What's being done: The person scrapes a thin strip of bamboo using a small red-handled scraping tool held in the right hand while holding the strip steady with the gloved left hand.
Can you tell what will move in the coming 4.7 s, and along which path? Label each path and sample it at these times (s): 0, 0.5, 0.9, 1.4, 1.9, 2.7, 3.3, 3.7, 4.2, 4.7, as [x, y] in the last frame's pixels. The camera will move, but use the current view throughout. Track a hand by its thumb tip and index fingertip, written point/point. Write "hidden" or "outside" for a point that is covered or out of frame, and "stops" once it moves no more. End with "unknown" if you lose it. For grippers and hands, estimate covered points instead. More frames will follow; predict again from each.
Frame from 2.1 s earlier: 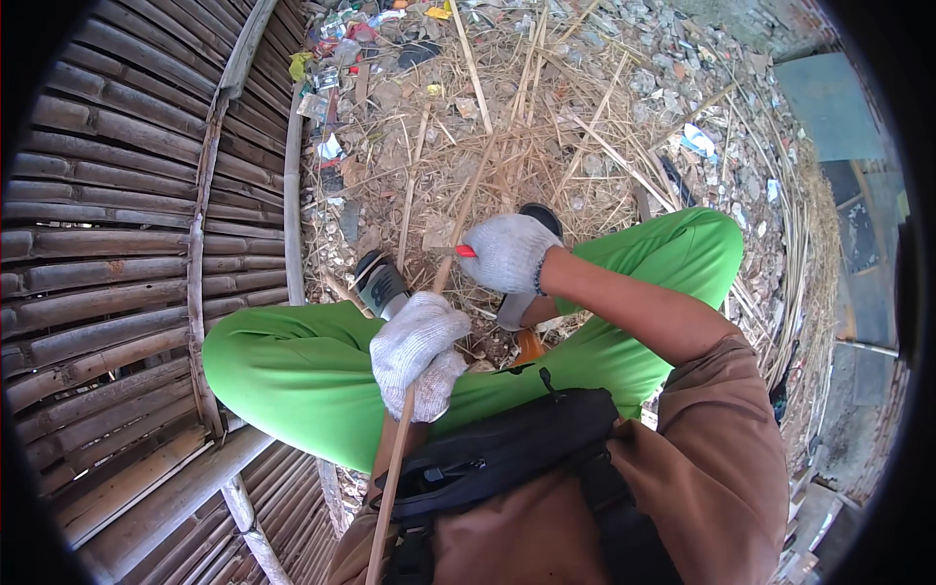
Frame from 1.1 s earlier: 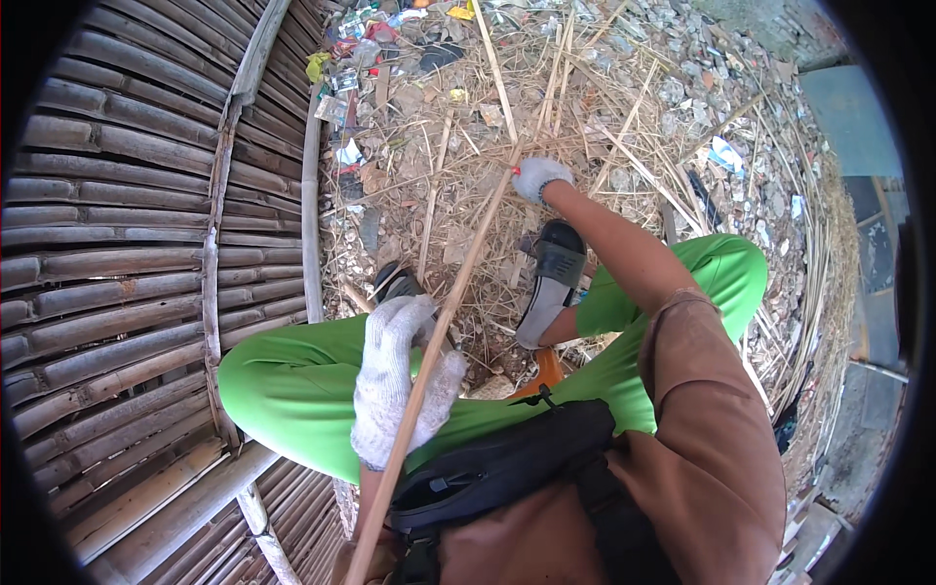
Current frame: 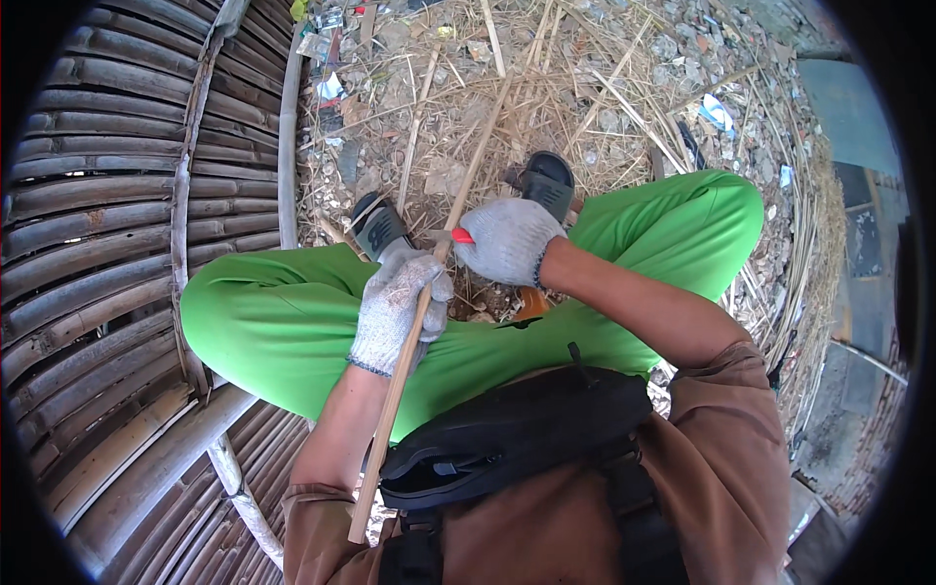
thin bamboo strip: [431, 278] [429, 284] [433, 279] [430, 267] [425, 264] [430, 261] [431, 252] [430, 239] [423, 250] [422, 252]
small red-handled knife: [461, 235] [465, 221] [485, 166] [508, 128] [497, 131] [480, 187] [497, 124] [507, 98] [471, 186] [468, 187]
left hand: [431, 261]/[433, 261] [434, 263]/[438, 264] [432, 263]/[437, 264] [427, 265]/[431, 264] [418, 260]/[424, 257] [418, 256]/[432, 253] [415, 253]/[431, 251] [414, 251]/[430, 257] [406, 244]/[432, 242] [407, 243]/[437, 241]
right hand: [461, 242]/[482, 245] [473, 224]/[488, 219] [494, 176]/[505, 172] [511, 135]/[521, 133] [498, 136]/[512, 139] [479, 194]/[495, 200] [498, 129]/[510, 134] [508, 106]/[519, 108] [470, 192]/[486, 199] [462, 196]/[478, 202]

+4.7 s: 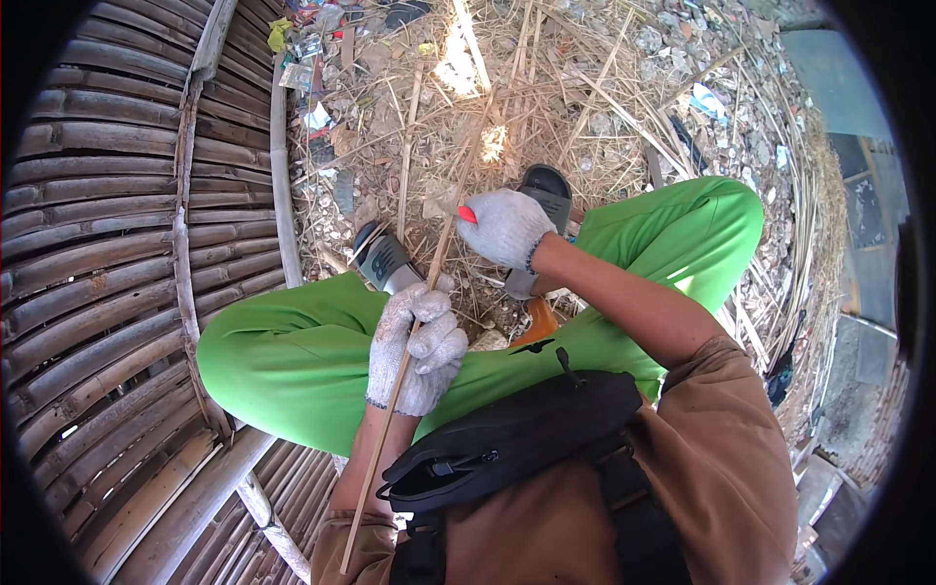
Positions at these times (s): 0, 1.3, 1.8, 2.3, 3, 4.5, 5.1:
thin bamboo strip: [427, 292] [436, 290] [432, 290] [437, 286] [437, 282] [441, 288] [445, 281]
small red-handled knife: [467, 214] [465, 261] [473, 216] [483, 158] [497, 118] [484, 172] [502, 117]
left hand: [412, 284]/[441, 280] [421, 283]/[446, 286] [416, 283]/[441, 287] [423, 283]/[449, 288] [425, 286]/[446, 291] [434, 293]/[437, 296] [433, 292]/[441, 294]
right hand: [461, 223]/[478, 226] [462, 265]/[481, 266] [469, 221]/[487, 224] [482, 164]/[496, 168] [495, 122]/[507, 124] [487, 181]/[502, 181] [502, 123]/[509, 122]

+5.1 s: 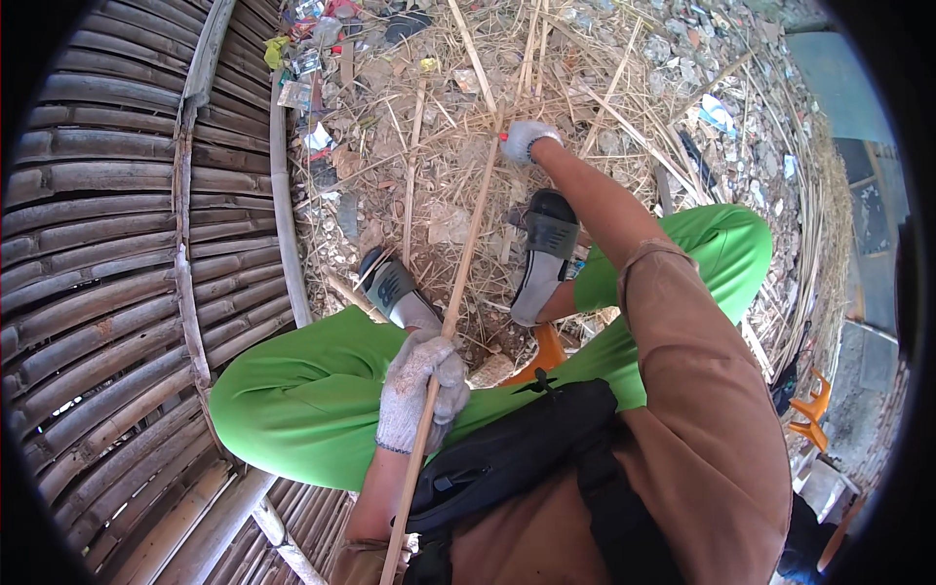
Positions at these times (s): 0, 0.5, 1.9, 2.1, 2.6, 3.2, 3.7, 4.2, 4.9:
thin bamboo strip: [448, 331] [444, 328] [433, 369] [426, 367] [430, 361] [428, 360] [428, 349] stops
small red-handled knife: [503, 137] [500, 144] [472, 307] [465, 295] [483, 228] [495, 175] [502, 144] [485, 202] [515, 145]
left hand: [436, 342]/[444, 343] [431, 338]/[447, 334] [421, 362]/[452, 358] [416, 361]/[447, 361] [418, 361]/[446, 362] [416, 362]/[444, 362] [412, 366]/[444, 366] [421, 362]/[446, 361] [416, 361]/[448, 359]
right hand: [504, 144]/[511, 142] [498, 154]/[511, 149] [471, 316]/[492, 313] [466, 301]/[486, 297] [480, 236]/[500, 237] [495, 185]/[508, 184] [498, 151]/[511, 152] [485, 208]/[505, 208] [514, 148]/[526, 144]

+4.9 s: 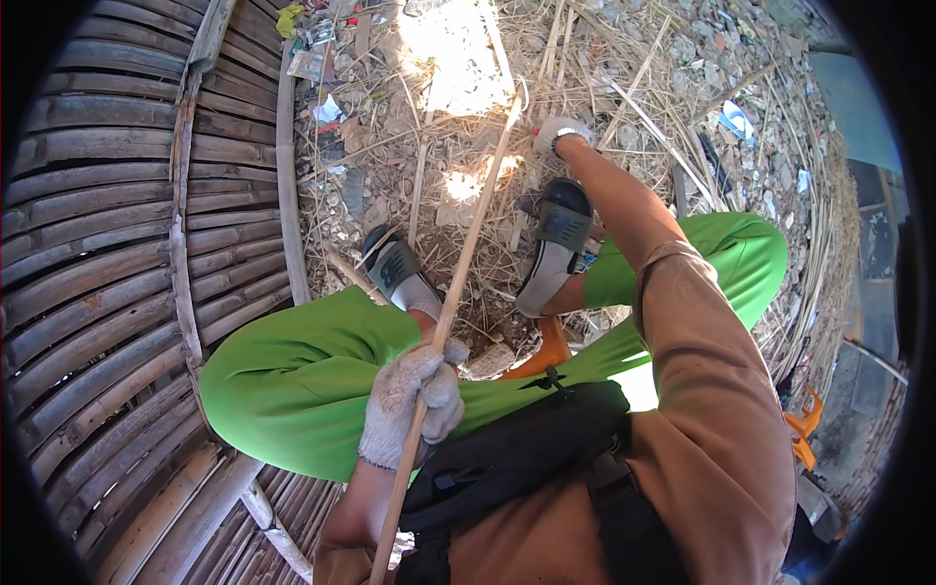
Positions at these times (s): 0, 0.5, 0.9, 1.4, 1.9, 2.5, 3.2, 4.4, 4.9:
thin bamboo strip: [442, 333] [410, 341] [455, 275] [464, 259] [461, 259] [407, 297] [442, 302] [441, 312] [423, 313]
small red-handled knife: [535, 132] [586, 124] [553, 144] [534, 132] [558, 124] [496, 176] [498, 189] [504, 197] [481, 208]
left hand: [425, 352]/[459, 350] [403, 351]/[441, 342] [472, 262]/[495, 261] [477, 278]/[497, 267] [462, 290]/[489, 253] [376, 299]/[378, 243] [441, 325]/[443, 305] [452, 338]/[446, 306] [436, 346]/[433, 335]
right hand: [534, 134]/[547, 132] [556, 94]/[556, 119] [506, 129]/[515, 148] [504, 111]/[507, 141] [535, 97]/[526, 117] [471, 193]/[485, 196] [500, 198]/[512, 200] [495, 218]/[508, 217] [484, 212]/[499, 211]

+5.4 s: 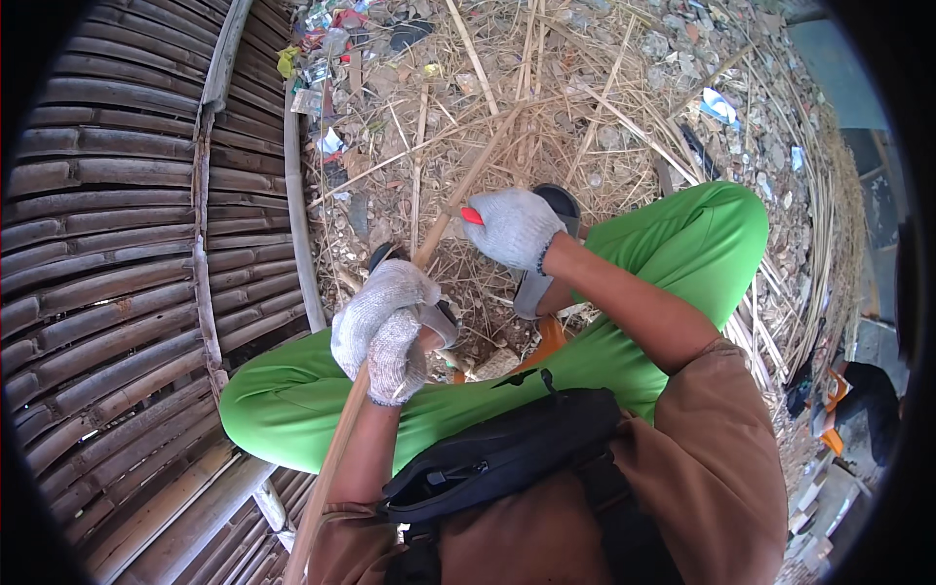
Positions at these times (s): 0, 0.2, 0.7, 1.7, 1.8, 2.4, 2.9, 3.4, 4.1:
thin bamboo strip: [404, 290] [407, 289] [414, 285] [385, 249] [369, 241] [335, 267] [342, 259] [303, 267] [273, 349]
small red-handled knife: [471, 215] [487, 188] [483, 189] [522, 128] [526, 130] [496, 144] [507, 132] [532, 118] [470, 167]
left hand: [408, 317]/[408, 303] [419, 319]/[411, 297] [418, 319]/[412, 304] [354, 310]/[365, 307] [316, 300]/[330, 277] [277, 267]/[287, 251] [277, 268]/[288, 257] [200, 314]/[211, 293] [194, 372]/[189, 326]
right hand: [467, 222]/[484, 221] [481, 197]/[499, 201] [479, 197]/[493, 201] [521, 133]/[532, 136] [523, 141]/[533, 141] [489, 147]/[499, 155] [504, 134]/[517, 141] [530, 120]/[541, 128] [463, 172]/[482, 177]

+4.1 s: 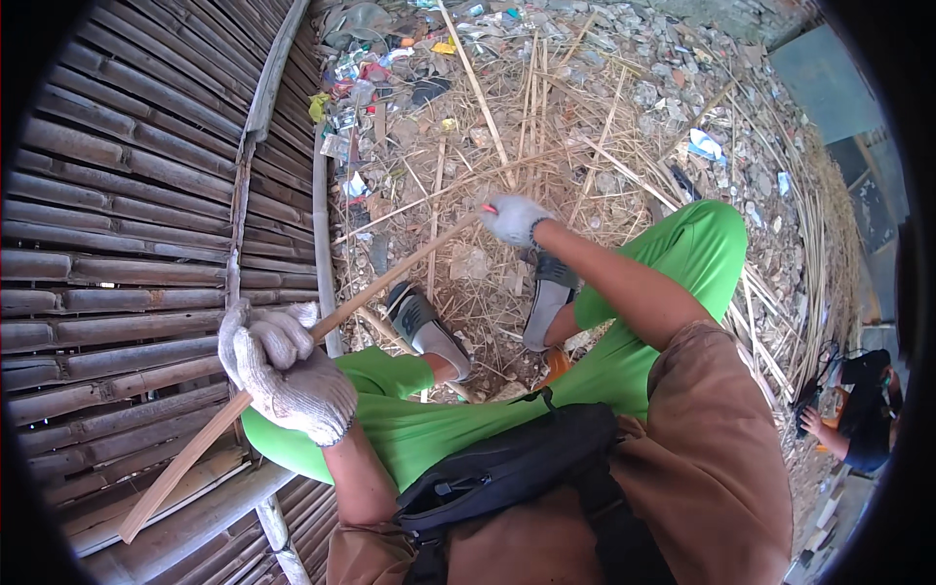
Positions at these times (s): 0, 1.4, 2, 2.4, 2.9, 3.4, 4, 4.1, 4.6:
thin bamboo strip: [325, 326] [337, 291] [360, 286] [353, 290] [362, 286] [374, 294] [362, 287] [361, 295] [376, 308]
small red-handled knife: [488, 209] [491, 226] [465, 244] [474, 248] [492, 225] [494, 227] [475, 239] [465, 249] [469, 249]
left hand: [245, 335]/[247, 295] [252, 339]/[285, 267] [257, 356]/[328, 322] [254, 369]/[311, 371] [275, 385]/[320, 379] [312, 414]/[342, 392] [298, 335]/[322, 353] [304, 339]/[326, 357] [319, 376]/[337, 382]
right hand: [483, 213]/[498, 220] [488, 230]/[497, 233] [461, 249]/[475, 245] [468, 251]/[481, 250] [488, 230]/[500, 233] [494, 231]/[503, 234] [471, 246]/[484, 249] [465, 253]/[478, 257] [469, 252]/[479, 257]

